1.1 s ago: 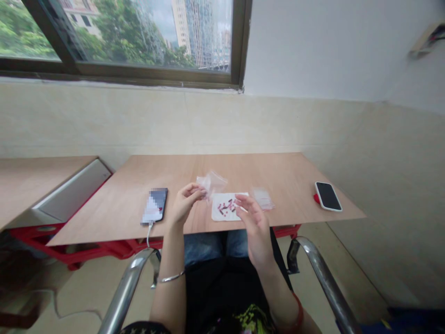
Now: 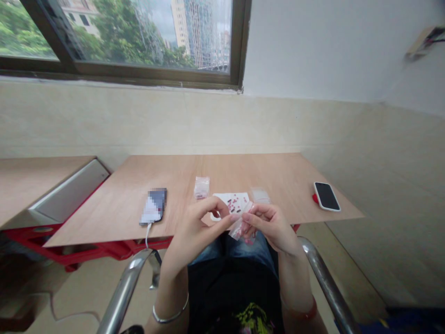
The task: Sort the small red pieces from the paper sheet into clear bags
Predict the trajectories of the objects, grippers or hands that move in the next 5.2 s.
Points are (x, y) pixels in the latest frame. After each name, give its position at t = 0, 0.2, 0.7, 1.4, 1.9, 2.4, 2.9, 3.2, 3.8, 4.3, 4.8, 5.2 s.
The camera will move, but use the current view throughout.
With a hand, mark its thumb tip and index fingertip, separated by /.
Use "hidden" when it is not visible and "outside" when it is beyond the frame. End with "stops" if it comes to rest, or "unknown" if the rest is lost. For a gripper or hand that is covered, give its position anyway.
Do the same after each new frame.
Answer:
small clear zip bag: (243, 225) (240, 221) (242, 224) (242, 225) (242, 226) (241, 218) (244, 206) (246, 203) (242, 205) (242, 202) (246, 198) (248, 200)
left hand: (235, 214)/(227, 217) (251, 232)/(239, 243) (247, 222)/(240, 240) (244, 215)/(241, 233) (250, 222)/(242, 240) (244, 208)/(240, 227) (244, 206)/(240, 219) (242, 203)/(238, 215) (238, 206)/(245, 203) (237, 206)/(240, 192) (236, 204)/(244, 193) (231, 207)/(245, 207)
right hand: (242, 217)/(243, 225) (240, 220)/(242, 229) (245, 213)/(241, 227) (246, 211)/(244, 225) (244, 214)/(242, 228) (245, 207)/(243, 222) (244, 205)/(242, 218) (245, 202)/(245, 214) (242, 204)/(244, 215) (243, 200)/(244, 201) (255, 190)/(242, 193) (253, 190)/(248, 192)

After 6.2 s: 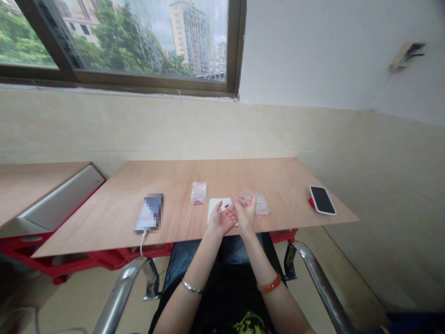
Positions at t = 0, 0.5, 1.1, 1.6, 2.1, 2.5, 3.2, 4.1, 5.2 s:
small clear zip bag: (245, 199) (231, 203) (255, 194) (254, 199) (255, 200) stops
small clear zip bag: (199, 193) (199, 193) (199, 193) (199, 193) (199, 193) (199, 193) (199, 191) (220, 205) (228, 207)
left hand: (224, 202)/(232, 203) (225, 208)/(229, 203) (212, 208)/(215, 203) (210, 205)/(210, 204) (210, 204)/(214, 204) (210, 202)/(215, 203) (202, 199)/(197, 197) (216, 205)/(219, 206) (231, 203)/(235, 203)
right hand: (234, 198)/(246, 192) (222, 205)/(239, 193) (253, 195)/(266, 183) (252, 202)/(257, 194) (251, 202)/(256, 195) unknown

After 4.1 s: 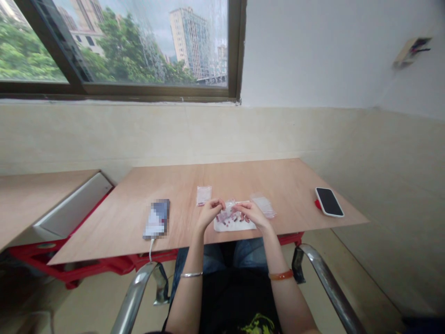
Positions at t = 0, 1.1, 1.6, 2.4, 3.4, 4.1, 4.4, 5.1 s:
small clear zip bag: (228, 212) (235, 215) (233, 220) (234, 211) (245, 207) (241, 203) (256, 193) (262, 201)
handful of small red pieces: hidden hidden hidden hidden hidden hidden (229, 217) (236, 224)
left hand: (222, 209)/(225, 211) (238, 208)/(241, 208) (239, 210)/(237, 220) (231, 206)/(237, 205) (238, 210)/(242, 209) unknown
right hand: (234, 208)/(232, 212) (239, 206)/(236, 211) (234, 204)/(234, 215) (238, 204)/(239, 213) (242, 201)/(246, 201) (229, 207)/(253, 191) (247, 195)/(267, 184) unknown

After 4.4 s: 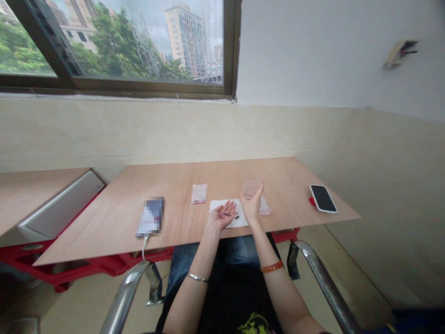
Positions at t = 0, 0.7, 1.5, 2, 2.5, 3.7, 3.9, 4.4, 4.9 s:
small clear zip bag: (251, 190) (261, 201) (266, 205) (264, 205) stops
handful of small red pieces: (224, 214) (231, 222) (231, 226) (231, 225) (228, 224) hidden hidden hidden hidden
left hand: (225, 208)/(228, 201) (229, 220)/(231, 212) (228, 225)/(232, 217) (226, 208)/(229, 210) (223, 208)/(227, 210) (195, 201)/(194, 196) (196, 198)/(192, 195) unknown

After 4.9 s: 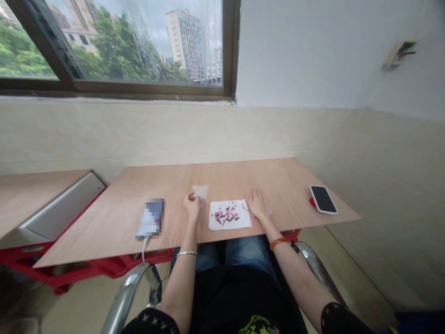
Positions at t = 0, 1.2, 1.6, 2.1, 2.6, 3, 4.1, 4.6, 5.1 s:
small clear zip bag: (200, 195) (225, 206) (224, 217) (224, 214) (222, 217) (224, 213) (229, 211) (231, 209) (236, 205)
left hand: (199, 197)/(198, 193) (218, 198)/(214, 197) (233, 204)/(230, 216) (228, 206)/(224, 216) (227, 205)/(224, 218) (225, 201)/(220, 213) (231, 196)/(229, 208) (232, 192)/(229, 205) (234, 200)/(231, 208)
right hand: (249, 195)/(256, 190) (229, 204)/(230, 208) (226, 204)/(228, 207) (225, 203)/(226, 208) (225, 201)/(221, 211) (225, 201)/(222, 210) (227, 199)/(227, 207) (229, 196)/(226, 205) (241, 196)/(241, 204)

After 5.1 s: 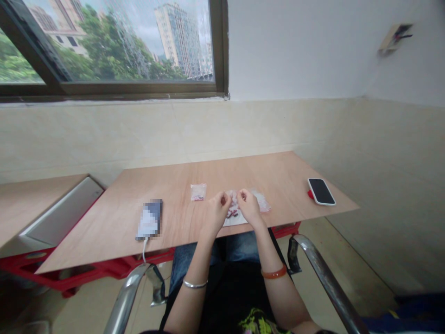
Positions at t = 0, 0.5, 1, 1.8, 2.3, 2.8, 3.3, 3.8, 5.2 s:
small clear zip bag: (233, 202) (231, 204) (235, 202) (237, 201) (243, 191) (233, 194) (232, 196) (242, 191) (258, 200)
left hand: (230, 197)/(228, 205) (229, 201)/(230, 193) (229, 204)/(239, 194) (232, 205)/(237, 198) (224, 198)/(232, 198) (229, 195)/(237, 191) (229, 200)/(235, 193) (236, 214)/(236, 205) (235, 220)/(234, 209)
right hand: (238, 193)/(238, 201) (232, 195)/(233, 199) (233, 192)/(233, 196) (233, 193)/(234, 194) (232, 194)/(247, 185) (218, 201)/(245, 182) (221, 199)/(232, 190) (233, 190)/(246, 182) (250, 194)/(254, 189)

